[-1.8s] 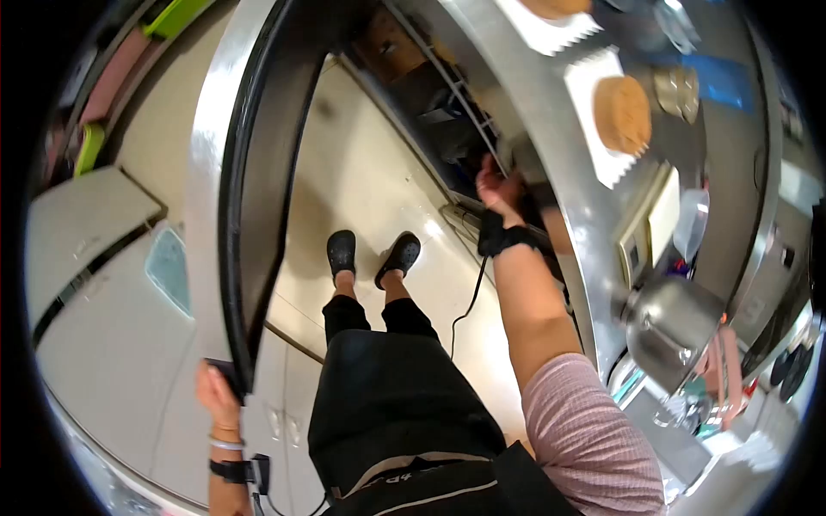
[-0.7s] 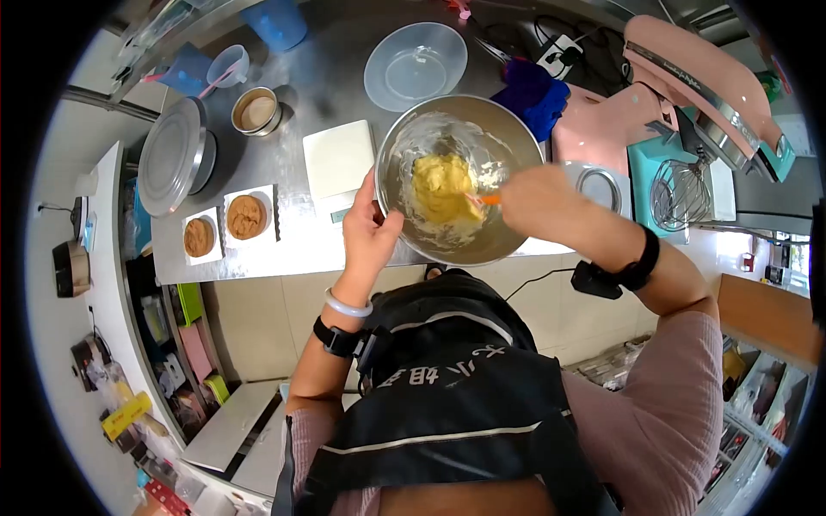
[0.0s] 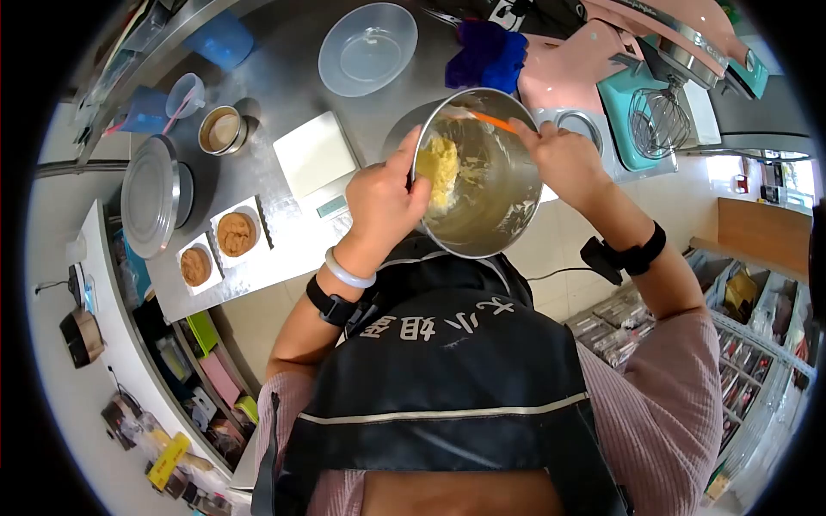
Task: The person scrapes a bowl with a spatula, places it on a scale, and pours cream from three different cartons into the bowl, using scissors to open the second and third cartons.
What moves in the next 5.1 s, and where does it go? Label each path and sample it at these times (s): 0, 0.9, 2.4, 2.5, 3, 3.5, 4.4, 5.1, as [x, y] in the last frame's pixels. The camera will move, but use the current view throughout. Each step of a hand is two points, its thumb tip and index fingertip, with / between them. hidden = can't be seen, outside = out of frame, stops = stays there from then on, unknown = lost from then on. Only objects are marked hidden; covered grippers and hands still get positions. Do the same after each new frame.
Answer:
steel mixing bowl: [472, 173] [474, 177] [471, 159] [470, 161] [432, 142] [275, 149] [267, 141] [288, 157]
orange-handled spatula: [484, 119] [516, 195] [517, 174] [525, 157] [501, 146] [388, 49] [386, 70] [386, 70]
left hand: [416, 172]/[419, 125] [437, 181]/[440, 138] [438, 154]/[438, 112] [436, 152]/[433, 113] [351, 157]/[338, 121] [223, 213]/[201, 190] [220, 198]/[203, 187] [235, 273]/[238, 259]
right hand: [549, 148]/[521, 114] [554, 215]/[537, 191] [548, 200]/[542, 174] [549, 196]/[543, 167] [554, 170]/[530, 178] [394, 59]/[394, 64] [362, 113]/[364, 108] [356, 197]/[373, 194]

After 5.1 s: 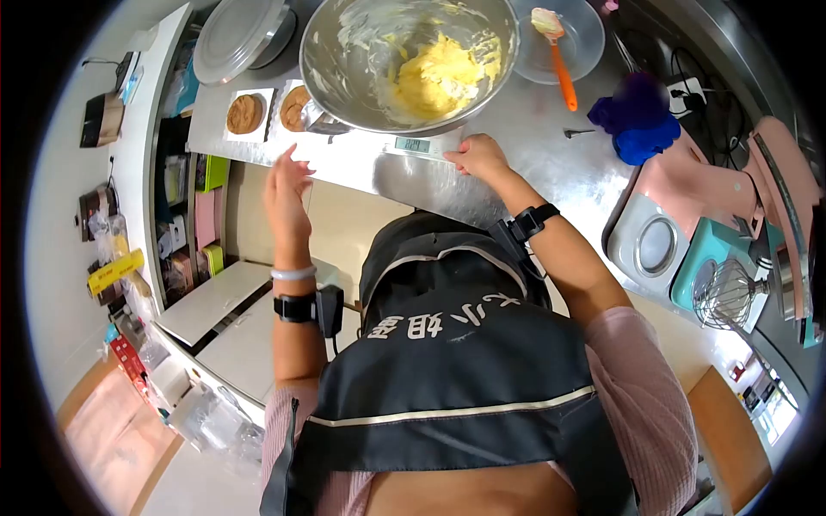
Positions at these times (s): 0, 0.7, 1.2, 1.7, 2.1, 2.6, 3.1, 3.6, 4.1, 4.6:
Président whipping cream carton: hidden hidden hidden hidden [481, 170] [481, 170] [472, 158] [467, 154] [464, 160] [455, 249]
right-hinged steel fridge door: hidden hidden hidden [531, 309] [533, 328] [527, 324] [534, 324] [536, 319] [535, 326] [549, 315]
left hand: [283, 155]/[294, 142] [331, 236]/[334, 224] [331, 227]/[341, 215] [437, 180]/[438, 169] [472, 251]/[489, 246] [468, 186]/[469, 170] [474, 158]/[466, 148] [473, 156]/[465, 139] [465, 159]/[451, 159] [440, 251]/[447, 230]
right hand: [444, 153]/[460, 161] [412, 220]/[427, 223] [423, 205]/[440, 207] [459, 364]/[464, 365] [498, 394]/[510, 405] [497, 412]/[505, 418] [496, 414]/[502, 420] [495, 407]/[509, 419] [493, 415]/[502, 422] [500, 393]/[514, 404]

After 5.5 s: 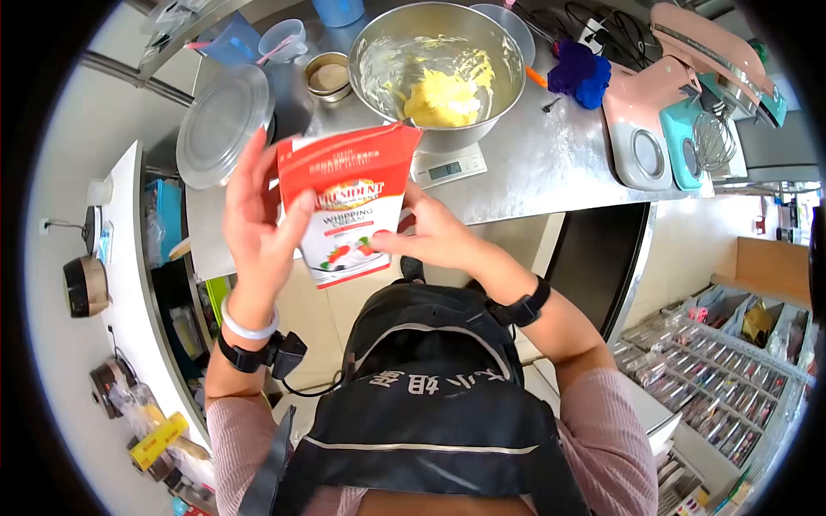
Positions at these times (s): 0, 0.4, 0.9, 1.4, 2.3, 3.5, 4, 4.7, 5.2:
Président whipping cream carton: [346, 204] [332, 129] [366, 85] [363, 92] [461, 8] [451, 44] [476, 37] [466, 38] [477, 39]
left hand: [308, 188]/[263, 126] [321, 60]/[335, 90] [393, 35]/[393, 36] [368, 19]/[364, 51] outside [472, 1]/outside [483, 26]/[446, 17] [474, 16]/[436, 2] [458, 38]/[421, 10]
right hand: [372, 238]/[381, 178] [369, 110]/[333, 146] [403, 73]/[370, 109] [414, 77]/[387, 98] outside [481, 49]/[477, 26] [477, 47]/[484, 21] [476, 41]/[471, 13] [481, 49]/[481, 29]

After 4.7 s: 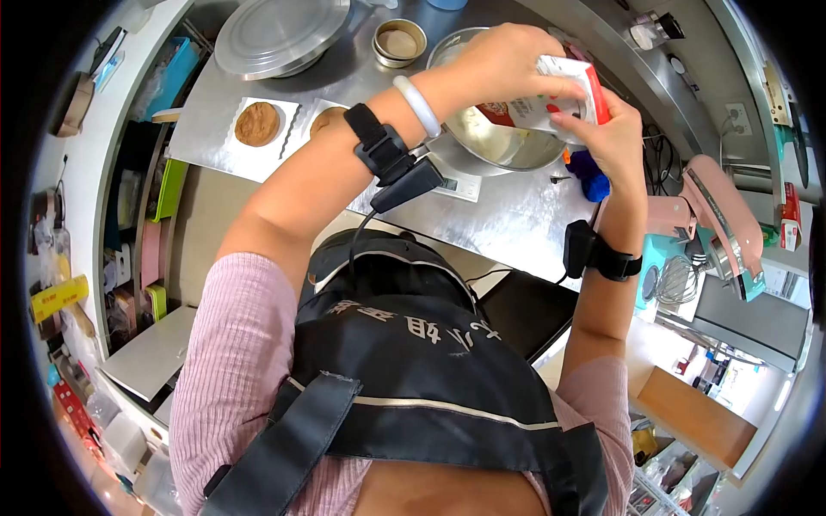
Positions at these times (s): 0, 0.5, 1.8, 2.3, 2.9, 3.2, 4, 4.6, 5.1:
Président whipping cream carton: [549, 99] [553, 104] [527, 101] [524, 104] [590, 155] [436, 283] [245, 377] hidden hidden
right-hinged steel fridge door: [527, 313] [527, 313] [527, 313] [527, 313] [527, 313] [527, 313] [527, 313] [527, 313] [547, 352]
left hand: [576, 95]/[553, 61] [546, 97]/[534, 55] [464, 153]/[428, 82] [463, 154]/[430, 85] [438, 143]/[406, 82] [359, 301]/[349, 266] [253, 380]/[249, 388] [261, 309]/[259, 304] [450, 283]/[450, 272]
right hand: [559, 110]/[570, 86] [557, 117]/[565, 102] [545, 106]/[555, 96] [536, 116]/[546, 103] [608, 173]/[600, 164] [476, 273]/[455, 262] [354, 337]/[361, 334] [461, 366]/[474, 360] [500, 397]/[518, 400]

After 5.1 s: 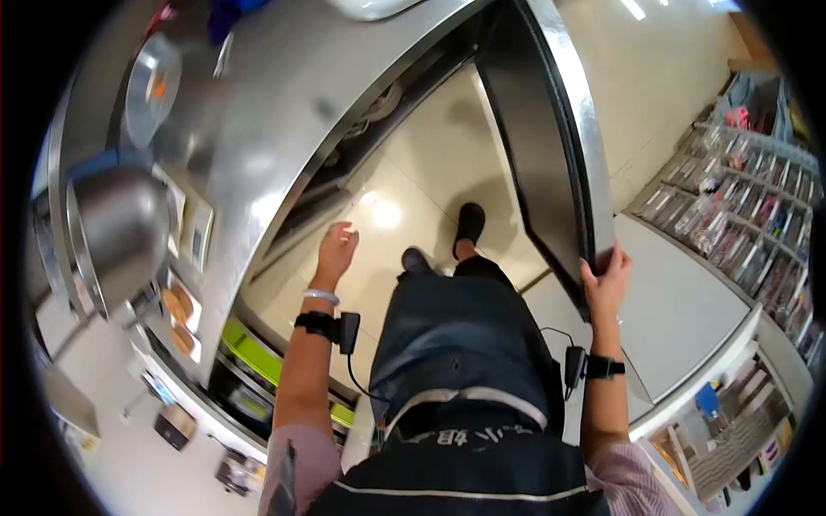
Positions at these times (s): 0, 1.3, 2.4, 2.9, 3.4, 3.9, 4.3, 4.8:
red and white cream carton with blue logo: hidden [398, 18] hidden [438, 46] [471, 105] [451, 125] [450, 123] [459, 138]
right-hinged steel fridge door: [549, 148] [512, 86] stops
left hand: [357, 231]/[349, 220] [345, 130]/[328, 125] [340, 143]/[329, 132] [342, 135]/[328, 127] [418, 146]/[414, 123] [451, 142]/[438, 116] [449, 140]/[440, 113] [456, 159]/[440, 130]
right hand: [585, 260]/[618, 239] [423, 55]/[421, 48] [388, 16]/[387, 8] [437, 54]/[444, 39] [474, 120]/[480, 103] [462, 130]/[462, 109] [461, 127]/[463, 120] [466, 134]/[468, 132]

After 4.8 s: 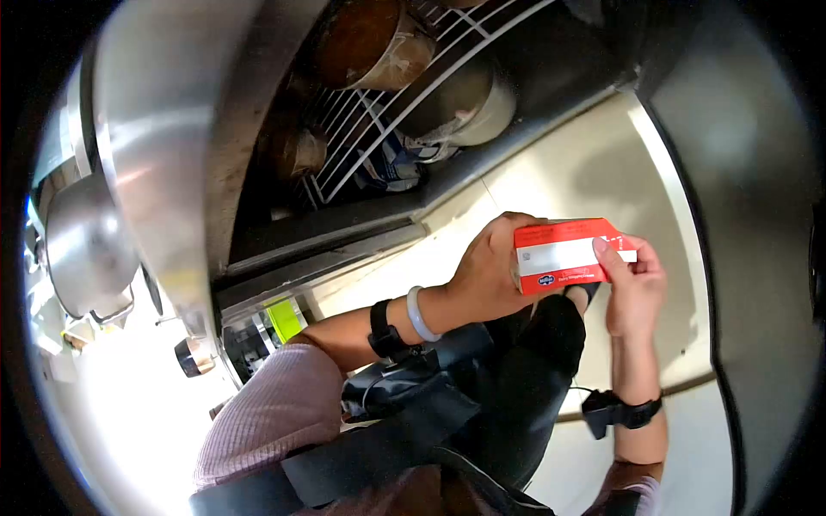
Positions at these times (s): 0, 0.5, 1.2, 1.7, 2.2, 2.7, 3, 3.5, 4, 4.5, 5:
red and white cream carton with blue logo: [570, 255] [528, 388] [563, 387] [543, 420] [480, 470] [333, 511] [215, 504] [144, 384] [151, 344] [156, 335] [156, 335]
right-hinged steel fridge door: [742, 219] [742, 219] [742, 219] [742, 219] [743, 272] [740, 243] [682, 248] [475, 219] hidden hidden hidden
left hand: [554, 286]/[539, 219] [518, 404]/[501, 359] [545, 401]/[558, 365] [533, 437]/[540, 406] [459, 490]/[450, 465] outside/[273, 508] outside/[165, 488] [135, 399]/[123, 382] [139, 360]/[129, 347] [140, 379]/[125, 363] [167, 408]/[155, 398]
right hand: [592, 241]/[599, 235] [578, 371]/[569, 358] [592, 381]/[596, 371] [592, 421]/[582, 420] unknown

